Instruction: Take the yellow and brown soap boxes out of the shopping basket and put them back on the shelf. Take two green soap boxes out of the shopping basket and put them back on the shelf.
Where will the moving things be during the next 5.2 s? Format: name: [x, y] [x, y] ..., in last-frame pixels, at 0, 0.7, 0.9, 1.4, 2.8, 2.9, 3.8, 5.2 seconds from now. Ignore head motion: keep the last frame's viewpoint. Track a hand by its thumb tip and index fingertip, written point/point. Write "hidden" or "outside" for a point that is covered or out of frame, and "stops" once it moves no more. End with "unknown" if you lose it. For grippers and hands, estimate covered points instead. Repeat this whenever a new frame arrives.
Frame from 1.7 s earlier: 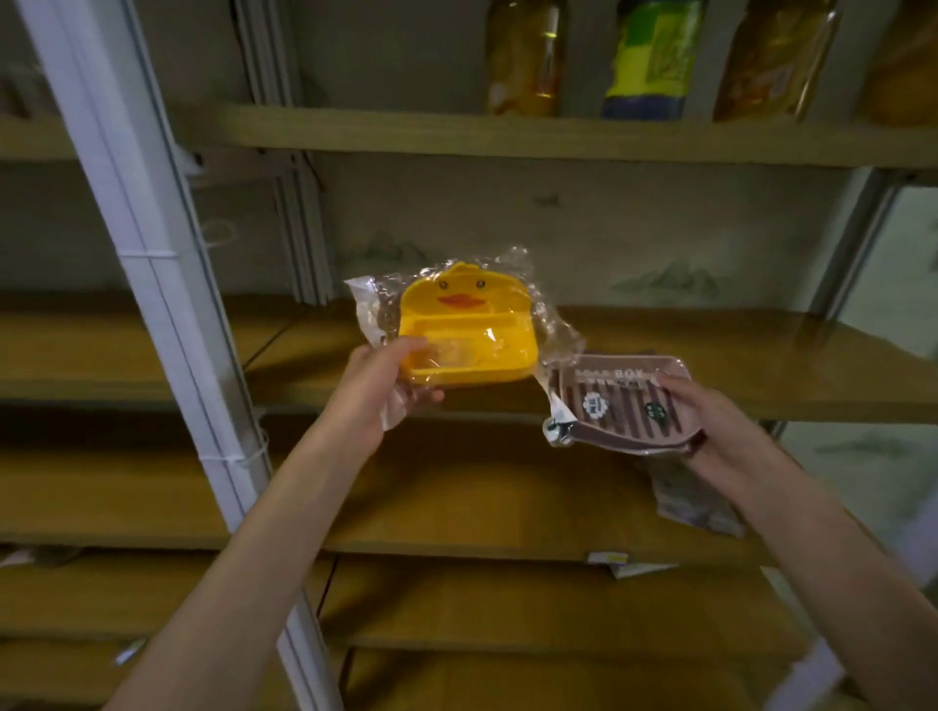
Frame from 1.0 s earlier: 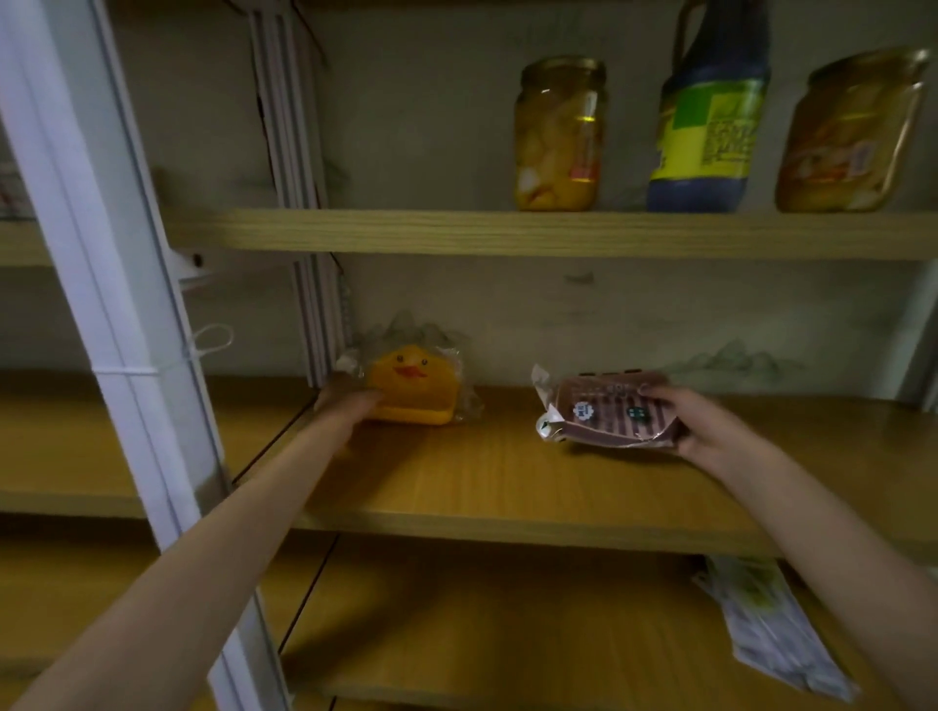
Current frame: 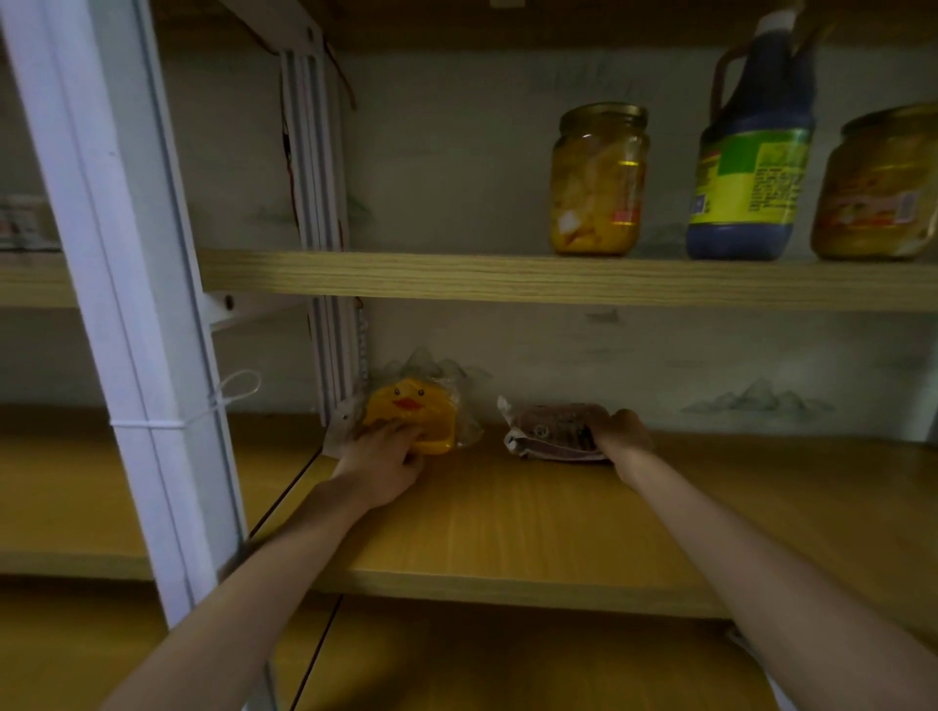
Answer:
brown striped soap box: [560, 432] [625, 435] [624, 434] [649, 436] stops
left hand: [420, 452]/[424, 425] [423, 454]/[424, 427] [423, 453]/[424, 426] [482, 463]/[473, 438] outside outside outside outside
right hand: [596, 413]/[604, 439] [636, 431]/[629, 426] [630, 433]/[623, 424] [680, 504]/[668, 481] outside outside outside outside

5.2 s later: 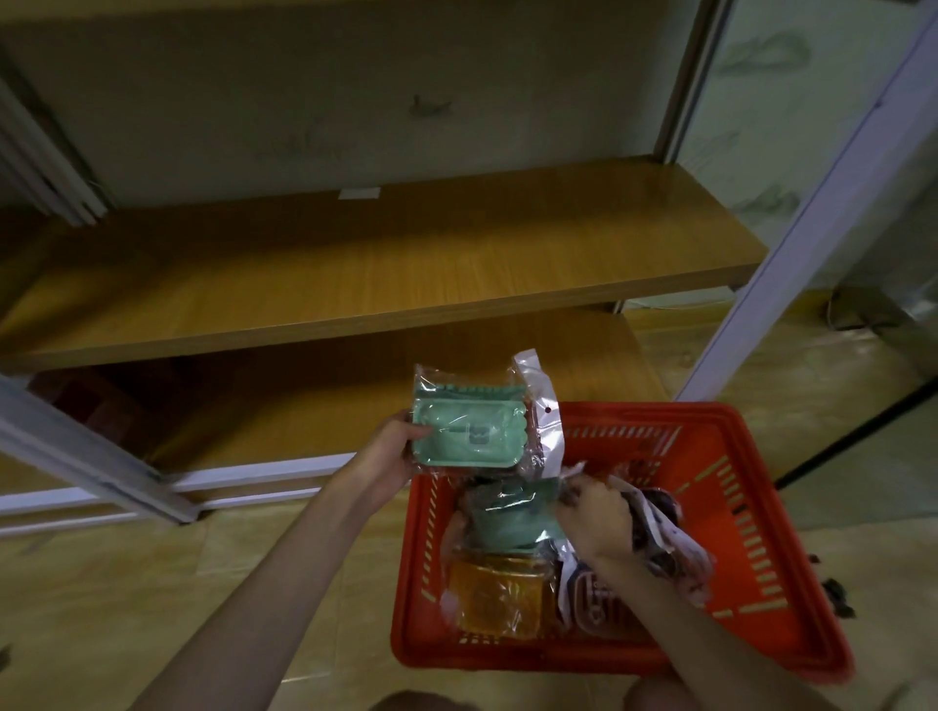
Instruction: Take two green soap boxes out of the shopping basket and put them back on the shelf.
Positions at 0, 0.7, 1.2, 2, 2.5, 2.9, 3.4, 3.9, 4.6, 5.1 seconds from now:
green soap box: [469, 427] [417, 68] hidden hidden hidden hidden hidden hidden hidden hidden
green soap box: [513, 513] outside hidden hidden hidden hidden hidden hidden hidden hidden
left hand: [433, 435]/[444, 416] [340, 199]/[371, 212] unknown
right hand: [553, 493]/[559, 497] [825, 280]/[807, 248] unknown

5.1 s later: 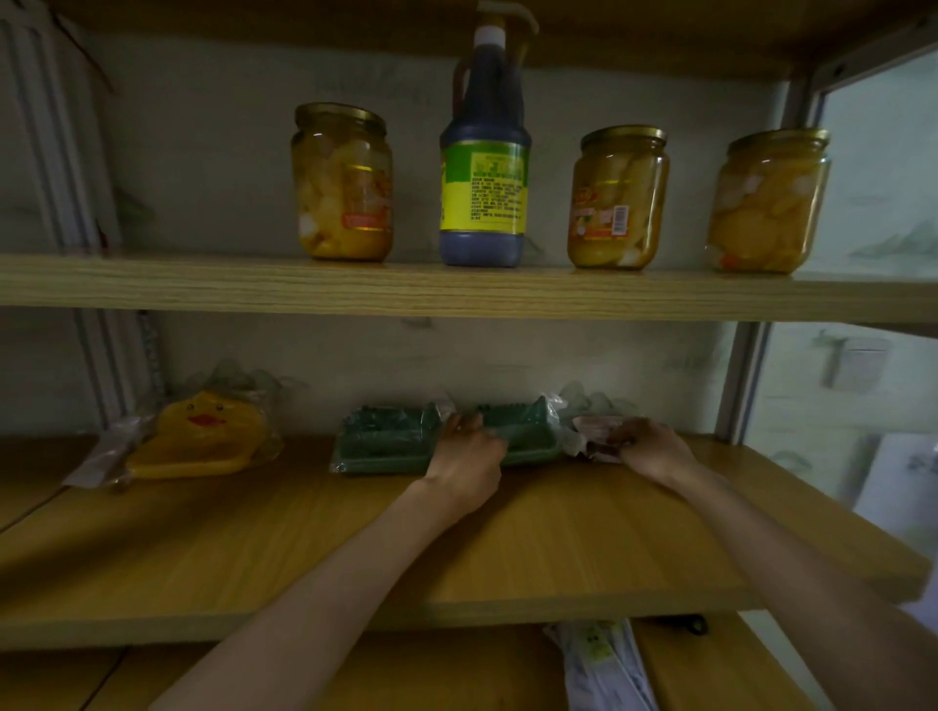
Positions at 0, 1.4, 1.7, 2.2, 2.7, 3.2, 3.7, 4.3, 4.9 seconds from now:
green soap box: [517, 432] [498, 434] stops
left hand: [491, 462]/[493, 453] [436, 467]/[420, 442] [458, 476]/[449, 443] [505, 612]/[509, 558] outside outside outside outside outside
right hand: [609, 445]/[608, 437] [502, 462]/[494, 442] [511, 487]/[504, 451] [576, 609]/[563, 577] outside outside outside outside outside

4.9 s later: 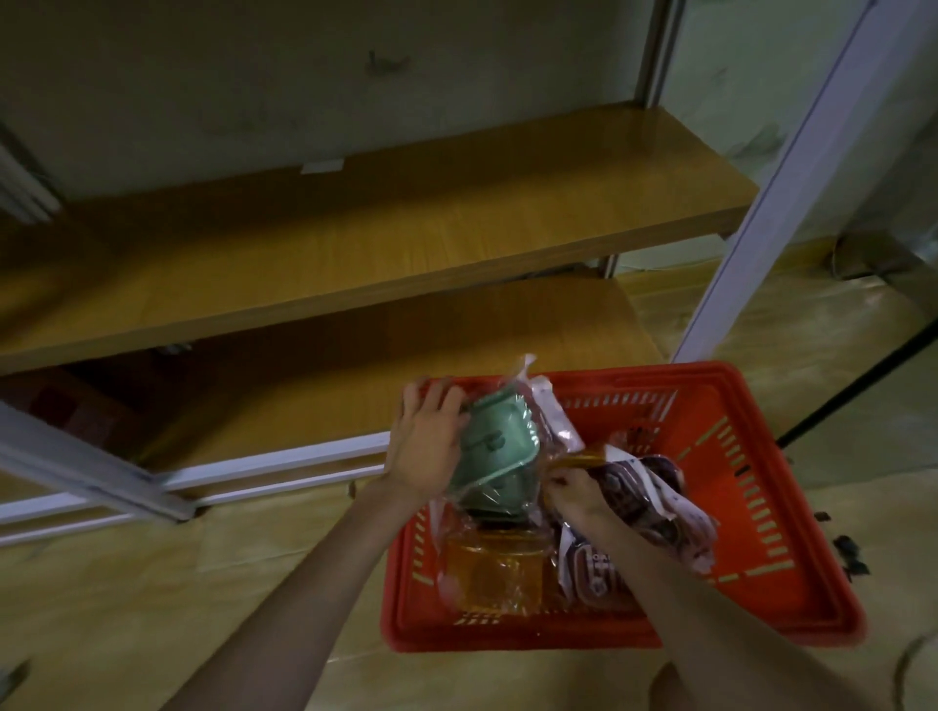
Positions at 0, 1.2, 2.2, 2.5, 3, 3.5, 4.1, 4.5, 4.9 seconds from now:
green soap box: [494, 444] [469, 332] hidden hidden hidden hidden hidden hidden hidden
green soap box: [498, 500] [557, 426] hidden hidden hidden hidden hidden hidden hidden
left hand: [456, 418]/[461, 403] [434, 327]/[430, 324] unknown
right hand: [544, 478]/[539, 491] [590, 373]/[596, 355] unknown

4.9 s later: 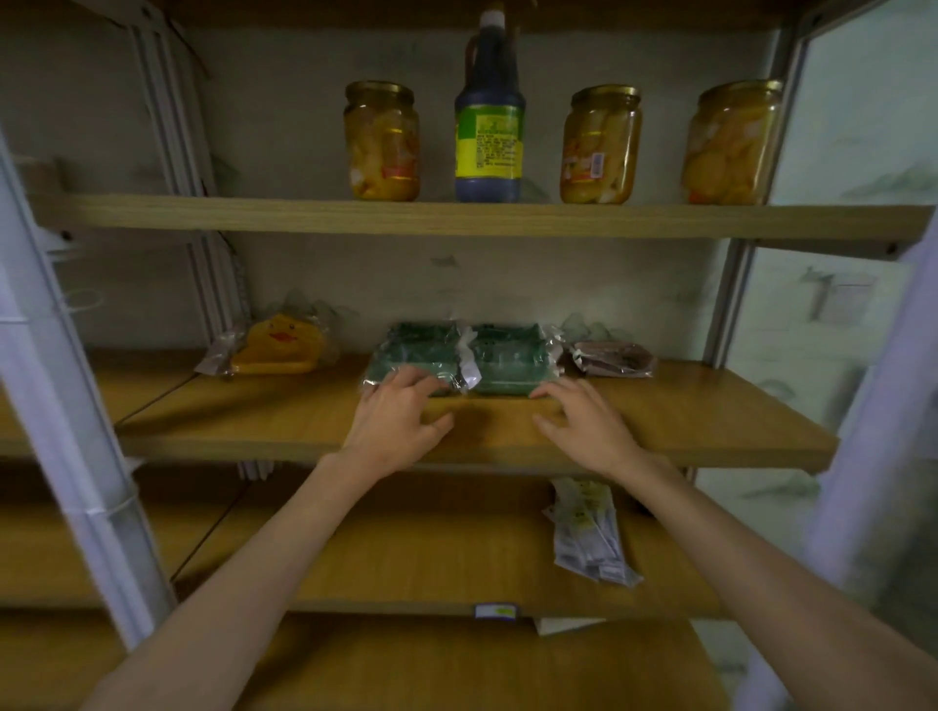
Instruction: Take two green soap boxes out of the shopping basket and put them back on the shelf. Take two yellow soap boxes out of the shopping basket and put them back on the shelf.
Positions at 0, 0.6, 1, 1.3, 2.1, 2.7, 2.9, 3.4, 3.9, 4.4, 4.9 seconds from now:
left hand: [454, 413]/[449, 382] [509, 546]/[509, 511] outside/[514, 674] outside outside outside outside outside outside outside outside
right hand: [533, 415]/[529, 394] [583, 571]/[572, 561] outside outside outside outside outside outside outside outside outside

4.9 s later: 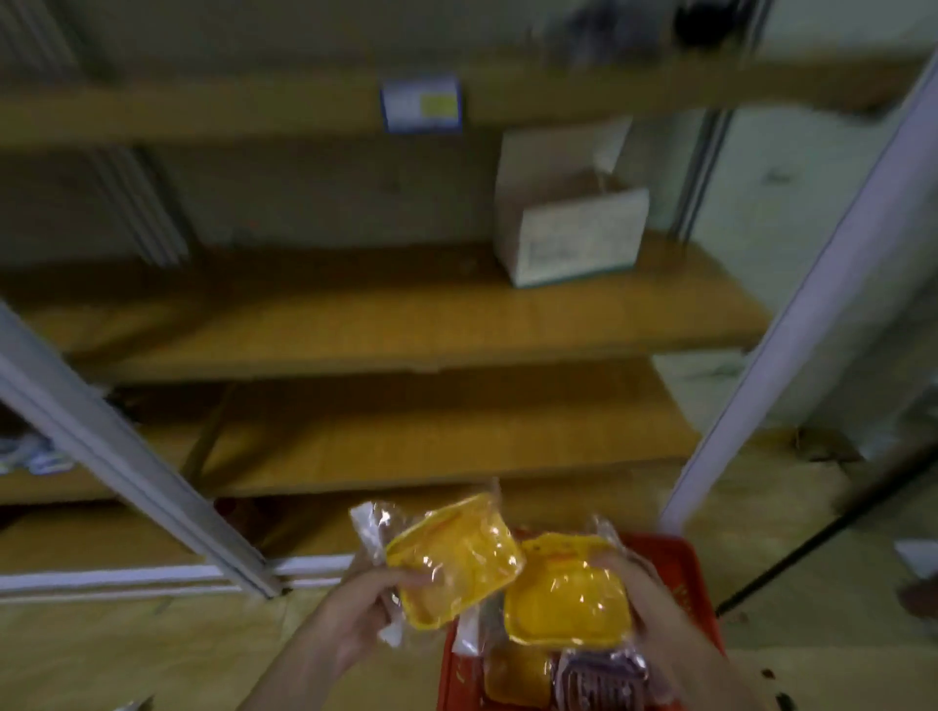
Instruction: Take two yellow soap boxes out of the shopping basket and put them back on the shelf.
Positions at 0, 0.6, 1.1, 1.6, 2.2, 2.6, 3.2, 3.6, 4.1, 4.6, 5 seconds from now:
yellow duck soap box: [453, 560] hidden hidden hidden outside outside outside outside outside outside outside
yellow duck soap box: [567, 592] [609, 151] outside outside outside outside outside outside outside outside outside
right hand: [576, 567]/[583, 537] outside unknown

